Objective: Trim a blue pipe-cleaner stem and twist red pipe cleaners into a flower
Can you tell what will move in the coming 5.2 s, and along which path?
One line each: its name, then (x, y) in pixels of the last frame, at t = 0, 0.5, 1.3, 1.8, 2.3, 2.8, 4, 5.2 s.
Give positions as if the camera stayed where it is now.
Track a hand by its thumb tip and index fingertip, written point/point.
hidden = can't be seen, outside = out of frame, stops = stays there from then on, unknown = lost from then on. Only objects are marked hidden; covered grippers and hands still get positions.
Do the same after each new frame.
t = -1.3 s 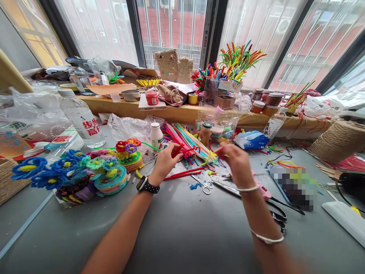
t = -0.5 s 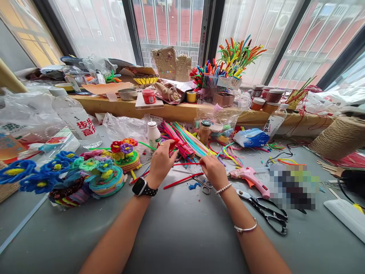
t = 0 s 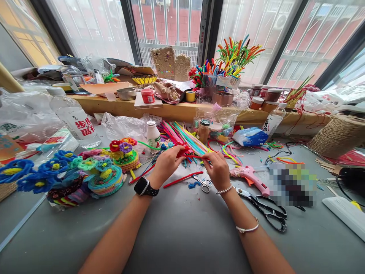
red pipe-cleaner flower bundle: (184, 152) (183, 153) (182, 161) (169, 146) (180, 153) (182, 150) stops
red pipe cleaner: (195, 157) (202, 153) (208, 156) (190, 138) (203, 149) (203, 163) (198, 156) (193, 159)
left hand: (186, 157)/(187, 150) (189, 159)/(188, 154) (190, 165)/(187, 161) (179, 149)/(174, 145) (187, 156)/(183, 153) (191, 155)/(186, 149) (191, 155)/(185, 149) (190, 154)/(184, 150)
right hand: (205, 159)/(202, 159) (208, 156)/(208, 152) (209, 155)/(206, 155) (216, 152)/(213, 152) (210, 156)/(207, 160) (211, 156)/(210, 154) (196, 168)/(200, 157) (198, 165)/(196, 163)

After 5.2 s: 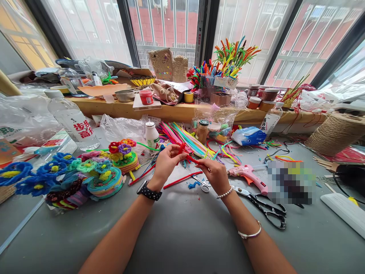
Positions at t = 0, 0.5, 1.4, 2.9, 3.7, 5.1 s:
red pipe-cleaner flower bundle: (181, 151) (181, 150) (191, 161) (194, 166) (176, 147) (177, 150)
red pipe cleaner: (182, 180) (182, 180) (182, 180) (182, 180) (177, 184) (193, 153)
left hand: (188, 154)/(182, 150) (188, 153)/(183, 148) (200, 168)/(197, 161) (200, 166)/(200, 170) (182, 150)/(181, 148) (182, 150)/(181, 146)
right hand: (197, 165)/(194, 163) (203, 159)/(200, 157) (203, 161)/(202, 155) (200, 162)/(196, 159) (188, 177)/(187, 180) (204, 159)/(202, 165)

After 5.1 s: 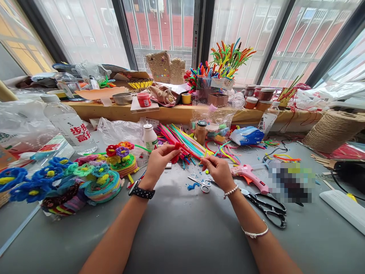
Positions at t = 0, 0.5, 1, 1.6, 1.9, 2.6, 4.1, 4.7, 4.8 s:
red pipe-cleaner flower bundle: (175, 151) (179, 152) (186, 158) (191, 168) (191, 168) (192, 168) (193, 160) (191, 156) (191, 156)
left hand: (180, 151)/(180, 148) (184, 153)/(184, 151) (190, 163)/(191, 163) (197, 167)/(196, 171) (197, 168)/(198, 170) (198, 168)/(199, 170) (197, 162)/(195, 171) (194, 159)/(198, 159) (194, 159)/(197, 160)
right hand: (202, 160)/(200, 166) (199, 164)/(197, 169) (197, 165)/(194, 158) (200, 164)/(194, 156) (202, 163)/(195, 156) (201, 162)/(194, 158) (199, 162)/(198, 162) stops

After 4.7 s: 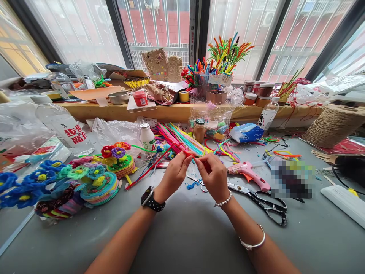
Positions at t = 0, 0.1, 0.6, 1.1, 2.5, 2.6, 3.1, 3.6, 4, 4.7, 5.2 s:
red pipe-cleaner flower bundle: (189, 155) (189, 155) (188, 156) (189, 158) (182, 152) (181, 152) (177, 152) (177, 152) (180, 153) stops
left hand: (192, 158)/(196, 159) (192, 158)/(195, 159) (191, 160)/(191, 164) (191, 164)/(194, 167) (193, 160)/(194, 162) (193, 160)/(193, 164) (187, 156)/(189, 156) (186, 158)/(188, 161) (189, 159)/(190, 164) (189, 159)/(189, 162) (191, 162)/(193, 159)
right hand: (198, 161)/(197, 164) (197, 161)/(196, 164) (196, 164)/(193, 153) (195, 166)/(187, 157) (192, 167)/(190, 169) (192, 168)/(190, 170) (195, 164)/(192, 163) (198, 164)/(193, 169) (192, 169)/(193, 172) (192, 167)/(192, 167) (196, 165)/(196, 168)

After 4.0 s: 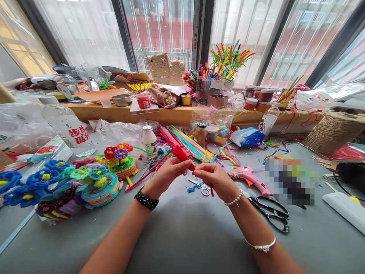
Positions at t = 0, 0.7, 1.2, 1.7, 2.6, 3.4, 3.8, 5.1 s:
left hand: (192, 162)/(192, 167) (191, 162)/(190, 164) (193, 165)/(195, 162) (193, 162)/(193, 163) (191, 171)/(197, 163) (189, 165)/(189, 169) (190, 163)/(190, 166) (190, 168)/(192, 167)
right hand: (194, 172)/(195, 175) (194, 170)/(194, 170) (198, 168)/(198, 171) (192, 170)/(191, 170) (198, 174)/(203, 178) (196, 171)/(193, 181) (196, 170)/(190, 180) (196, 170)/(198, 177)

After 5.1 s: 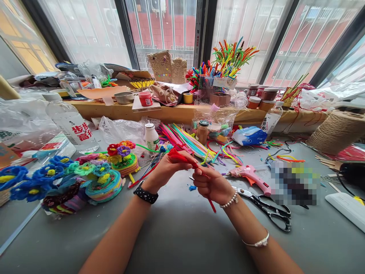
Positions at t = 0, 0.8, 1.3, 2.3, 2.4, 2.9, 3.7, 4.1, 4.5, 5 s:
red pipe-cleaner flower bundle: (182, 158) (183, 153) (186, 155) (184, 151) (185, 151) (183, 151) (181, 152) (182, 153) stops
left hand: (193, 166)/(194, 164) (194, 159)/(191, 159) (197, 168)/(198, 162) (193, 159)/(195, 159) (192, 160)/(196, 158) (193, 157)/(190, 165) (193, 158)/(189, 166) (194, 158)/(191, 166) (194, 158)/(191, 167) (195, 167)/(198, 162)
right hand: (198, 167)/(201, 175) (193, 168)/(190, 169) (199, 165)/(199, 174) (194, 165)/(192, 175) (196, 164)/(196, 175) (195, 162)/(191, 171) (192, 169)/(191, 174) (192, 169)/(191, 174) (191, 170)/(190, 175) (198, 162)/(197, 177)

